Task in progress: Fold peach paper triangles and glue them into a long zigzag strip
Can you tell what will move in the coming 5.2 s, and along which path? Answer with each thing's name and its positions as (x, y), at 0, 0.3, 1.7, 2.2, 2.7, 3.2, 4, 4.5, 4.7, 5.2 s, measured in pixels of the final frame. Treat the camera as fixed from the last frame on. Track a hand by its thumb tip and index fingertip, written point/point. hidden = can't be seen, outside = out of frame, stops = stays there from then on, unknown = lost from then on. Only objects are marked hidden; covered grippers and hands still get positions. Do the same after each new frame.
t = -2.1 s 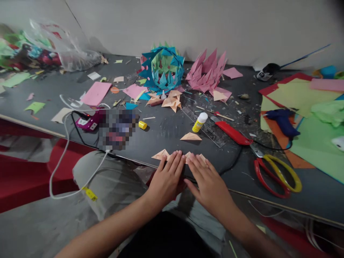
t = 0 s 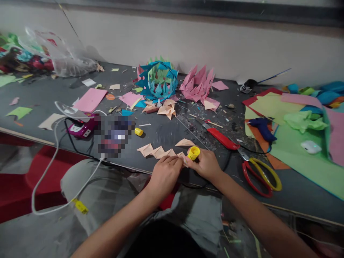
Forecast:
yellow glue stick: (193, 153) (203, 152) (200, 134) stops
folded peach paper triangle: (185, 143) (185, 143) (185, 143) (195, 162) (194, 164) (194, 163) (202, 168) (200, 159) (196, 160) (193, 161)
left hand: (181, 166)/(181, 164) (181, 166)/(182, 164) (181, 166)/(181, 166) (181, 167)/(180, 167) (183, 165)/(180, 167) (183, 164)/(182, 165) (202, 165)/(203, 161) (189, 156)/(190, 155) (184, 168)/(185, 164) (184, 161)/(184, 162)
right hand: (185, 157)/(189, 157) (196, 152)/(195, 152) (198, 158)/(197, 150) (195, 162)/(192, 160) (199, 164)/(192, 165) (197, 166)/(193, 167) (207, 169)/(209, 177) (201, 161)/(202, 160) (199, 160)/(197, 159) (196, 162)/(191, 162)

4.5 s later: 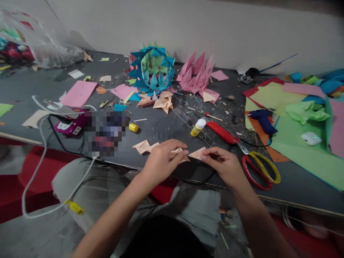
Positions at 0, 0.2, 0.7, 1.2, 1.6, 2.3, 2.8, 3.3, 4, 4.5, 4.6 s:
yellow glue stick: (198, 128) (198, 128) (198, 128) (198, 128) (198, 128) (198, 128) (198, 128) (198, 128) (198, 128) (203, 123) (203, 121)
peach paper zigzag strip: (157, 147) (158, 147) (157, 147) (157, 147) (158, 148) (168, 151) (165, 149) (168, 151) stops
folded peach paper triangle: (198, 154) (194, 155) (191, 157) (190, 156) (190, 156) (191, 156) (191, 155) (190, 155) (189, 158) hidden hidden
left hand: (187, 153)/(188, 151) (182, 165)/(183, 160) (182, 157)/(182, 158) (183, 155)/(182, 157) (183, 156)/(181, 157) (187, 173)/(187, 158) (181, 164)/(182, 155) (172, 160)/(176, 154) (169, 162)/(172, 160) stops
right hand: (200, 157)/(200, 156) (198, 156)/(195, 155) (194, 158)/(189, 158) (192, 157)/(189, 158) (192, 158)/(188, 157) (192, 171)/(186, 159) (189, 168)/(184, 155) (185, 160)/(182, 157) (180, 156)/(179, 155) (210, 140)/(200, 127) (209, 140)/(199, 128)

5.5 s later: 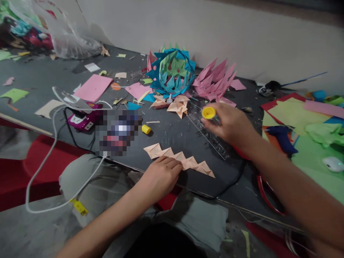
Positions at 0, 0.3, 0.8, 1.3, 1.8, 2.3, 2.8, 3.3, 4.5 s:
yellow glue stick: (209, 113) (197, 155) (195, 154) (194, 160) (206, 143) (205, 144) (206, 144) (209, 142) (222, 159)
peach paper zigzag strip: (180, 158) (178, 156) (177, 157) (178, 157) (182, 157) (183, 156) (181, 157) (185, 157) (187, 163)
left hand: (180, 171)/(182, 171) (178, 169)/(181, 169) (178, 167)/(180, 169) (177, 167)/(178, 169) (185, 166)/(181, 167) (186, 164)/(188, 162) (193, 178)/(190, 163) (194, 169)/(197, 156) (200, 169)/(190, 149)
right hand: (201, 122)/(199, 113) (190, 162)/(191, 154) (189, 161)/(192, 152) (186, 168)/(188, 157) (205, 141)/(205, 139) (204, 142)/(204, 139) (206, 142)/(205, 138) (209, 139)/(207, 137) (225, 165)/(221, 152)

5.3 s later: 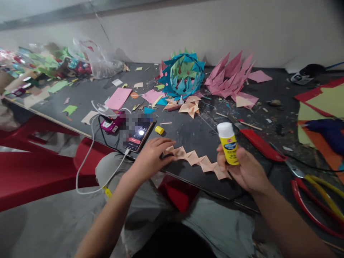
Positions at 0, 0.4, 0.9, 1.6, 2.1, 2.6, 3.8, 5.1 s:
yellow glue stick: (229, 143) (219, 149) (182, 145) (170, 153) (169, 152) (186, 153) (201, 153) (225, 155)
peach paper zigzag strip: (193, 158) (192, 160) (184, 161) (175, 161) (177, 161) (182, 160) (189, 160) (194, 159)
left hand: (180, 159)/(181, 147) (166, 162)/(170, 161) (162, 163)/(167, 162) (164, 160)/(166, 162) (164, 160)/(166, 161) stops
right hand: (238, 148)/(216, 153) (216, 154)/(218, 145) (181, 149)/(181, 142) (172, 158)/(168, 153) (170, 159)/(167, 154) (187, 160)/(182, 155) (202, 160)/(197, 154) (223, 161)/(218, 155)

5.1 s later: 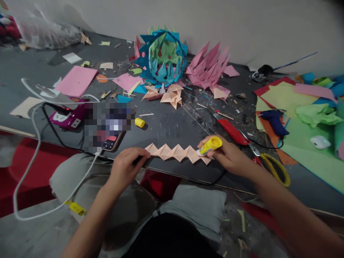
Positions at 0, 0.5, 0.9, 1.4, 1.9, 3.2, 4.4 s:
yellow glue stick: (210, 146) (205, 147) (212, 146) (225, 143) (212, 127) (202, 122) (202, 122)
left hand: (148, 156)/(150, 157) (148, 157)/(150, 158) (147, 156)/(149, 158) (147, 157)/(149, 158) (150, 161)/(153, 157) (175, 181)/(164, 154) (185, 181)/(183, 158)
right hand: (206, 152)/(201, 146) (201, 153)/(196, 147) (215, 147)/(207, 144) (231, 143)/(223, 133) (214, 129)/(202, 127) (177, 172)/(169, 157) (187, 172)/(179, 159)

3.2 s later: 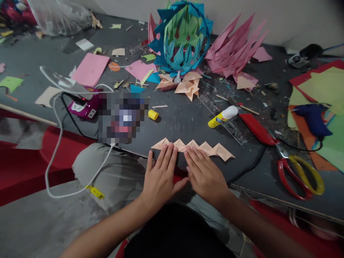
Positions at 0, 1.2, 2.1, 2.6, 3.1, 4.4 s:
left hand: (188, 176)/(177, 148) (198, 176)/(197, 153) (216, 176)/(215, 154) (216, 176)/(214, 154) (214, 180)/(213, 155) (200, 140)/(200, 135)
right hand: (190, 167)/(182, 151) (201, 168)/(193, 153) (218, 165)/(210, 156) (215, 168)/(212, 151) (214, 168)/(209, 152) (211, 168)/(207, 152)

